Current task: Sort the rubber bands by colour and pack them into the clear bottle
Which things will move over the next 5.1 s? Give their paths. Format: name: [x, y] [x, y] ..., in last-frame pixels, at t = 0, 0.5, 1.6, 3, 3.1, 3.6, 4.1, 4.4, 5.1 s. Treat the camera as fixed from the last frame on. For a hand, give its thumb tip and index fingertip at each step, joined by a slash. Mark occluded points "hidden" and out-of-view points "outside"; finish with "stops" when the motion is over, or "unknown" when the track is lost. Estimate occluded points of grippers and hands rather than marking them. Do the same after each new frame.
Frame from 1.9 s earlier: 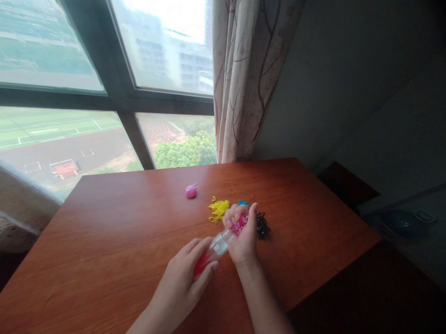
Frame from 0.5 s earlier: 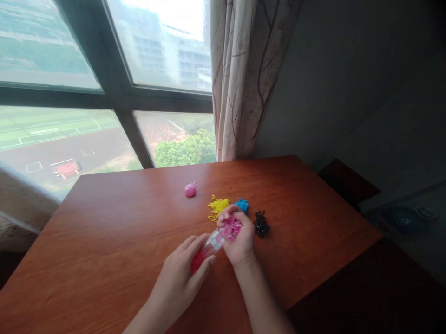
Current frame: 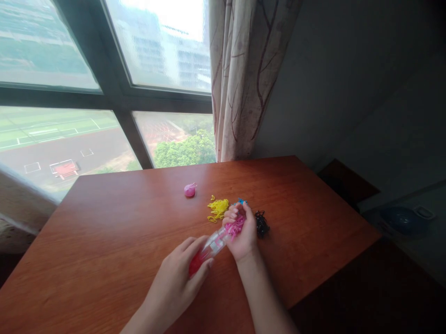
bunch of pink rubber bands: [235, 226] [237, 224] [230, 229] [225, 232] [226, 231] [220, 235] [223, 237] [221, 235] [215, 243]
right hand: [243, 201]/[239, 208] [249, 197]/[243, 208] [232, 214]/[232, 206] [240, 205]/[226, 210] [243, 207]/[225, 211] [222, 214]/[221, 209] [237, 203]/[234, 199] [235, 211]/[227, 203] [222, 230]/[225, 215]

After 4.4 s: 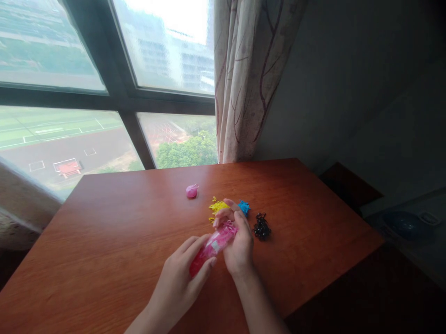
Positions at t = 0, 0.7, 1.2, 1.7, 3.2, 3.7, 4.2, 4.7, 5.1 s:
clear plastic bottle: [209, 250] [208, 252] [210, 252] [206, 246] [199, 241] [201, 242] [202, 242] [206, 244] [229, 254]
bunch of pink rubber bands: [223, 237] [217, 245] [219, 246] [213, 239] [200, 239] [202, 241] [203, 241] [207, 244] [223, 259]
bunch of black rubber bands: [261, 226] [261, 226] [261, 226] [261, 226] [261, 226] [258, 229] [268, 227] [280, 224] [267, 228]
left hand: [213, 258]/[216, 239] [212, 259]/[218, 237] [211, 260]/[216, 241] [207, 255]/[208, 233] [202, 249]/[202, 232] [204, 252]/[206, 233] [205, 252]/[207, 234] [208, 254]/[210, 235] [229, 264]/[234, 243]
right hand: [238, 213]/[229, 205] [224, 232]/[227, 216] [243, 206]/[223, 210] [244, 212]/[229, 202] [255, 226]/[246, 220] [248, 225]/[254, 211] [251, 221]/[254, 230] [280, 201]/[279, 216] [269, 202]/[263, 221]

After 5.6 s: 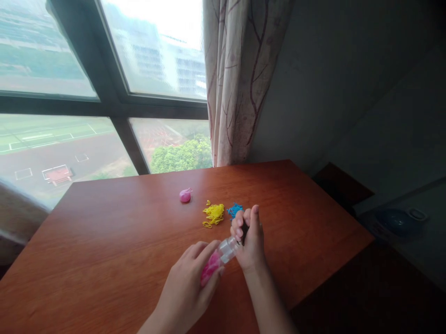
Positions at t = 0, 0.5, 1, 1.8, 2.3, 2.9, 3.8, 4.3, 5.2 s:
clear plastic bottle: [217, 258] [213, 256] [211, 255] [209, 255] [211, 255] [209, 252] [208, 252] [207, 250] [202, 244]
bunch of pink rubber bands: [211, 265] [207, 263] [205, 263] [202, 261] [205, 261] [202, 261] [199, 262] [197, 259] [190, 254]
bunch of black rubber bands: [244, 232] [233, 234] [227, 236] [225, 238] [228, 237] [220, 239] [215, 241] [212, 246] [203, 241]
left hand: [219, 268]/[223, 246] [215, 265]/[217, 243] [215, 263]/[220, 240] [215, 259]/[220, 237] [216, 261]/[222, 238] [214, 260]/[218, 239] [214, 258]/[217, 240] [212, 258]/[217, 237] [203, 252]/[206, 233]
right hand: [257, 205]/[249, 225] [244, 211]/[233, 228] [237, 214]/[229, 221] [231, 230]/[226, 221] [232, 222]/[229, 222] [231, 227]/[229, 216] [239, 225]/[218, 222] [230, 245]/[212, 241] [248, 212]/[244, 204]

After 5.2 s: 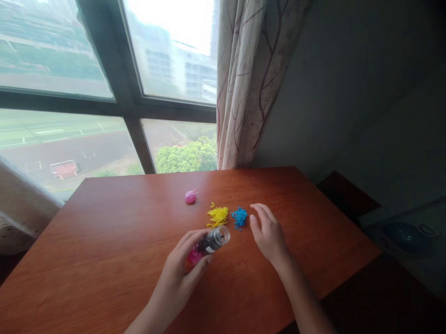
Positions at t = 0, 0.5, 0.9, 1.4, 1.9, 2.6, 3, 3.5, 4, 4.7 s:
clear plastic bottle: [208, 246] [198, 240] [199, 241] [206, 247] [217, 256] stops
bunch of pink rubber bands: [195, 255] [186, 251] [187, 253] [194, 257] [205, 270] stops
bunch of black rubber bands: [210, 243] [200, 237] [202, 238] [208, 244] [219, 254] stops
bunch of blue rubber bands: [239, 218] [236, 217] [240, 216] [246, 213] [251, 224] [245, 225] [242, 227] [246, 228] [241, 230] [235, 234]
left hand: [208, 254]/[212, 235] [201, 247]/[201, 228] [204, 248]/[204, 230] [209, 255]/[211, 236] [218, 266]/[224, 248] [218, 263]/[222, 246] [218, 263]/[222, 246] [216, 265]/[220, 247] [218, 263]/[221, 245] [217, 263]/[222, 244]
right hand: [253, 217]/[249, 208] [232, 220]/[232, 212] [231, 215]/[232, 218] [244, 202]/[246, 212] [247, 210]/[245, 218] [243, 212]/[243, 209] [243, 206]/[241, 212] [251, 207]/[248, 222] [247, 209]/[241, 226] [238, 211]/[233, 222]

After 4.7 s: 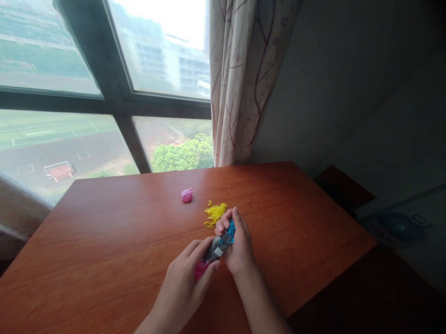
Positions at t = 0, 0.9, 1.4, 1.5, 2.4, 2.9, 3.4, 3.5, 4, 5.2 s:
right hand: [235, 208]/[229, 219] [241, 200]/[243, 214] [242, 202]/[238, 216] [236, 204]/[235, 215] [242, 206]/[237, 221] [229, 224]/[229, 223] [235, 223]/[235, 223] [239, 221]/[236, 220] [238, 218]/[239, 223] [237, 215]/[240, 223]

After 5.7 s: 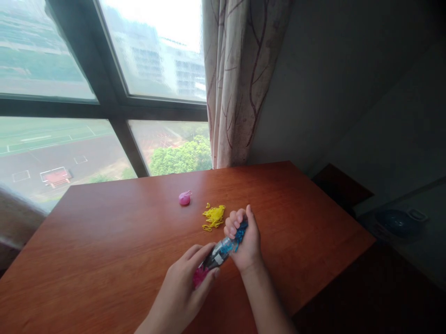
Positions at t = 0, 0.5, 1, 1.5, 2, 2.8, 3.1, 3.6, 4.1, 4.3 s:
bunch of blue rubber bands: [237, 237] [231, 234] [228, 242] [231, 245] [233, 236] [233, 244] [230, 240] stops
right hand: [246, 206]/[241, 224] [241, 209]/[231, 222] [225, 231]/[228, 227] [230, 238]/[234, 229] [237, 211]/[232, 215] [241, 205]/[231, 216] [243, 208]/[232, 221] [233, 229]/[237, 218] [231, 226]/[225, 228] [240, 208]/[228, 221]

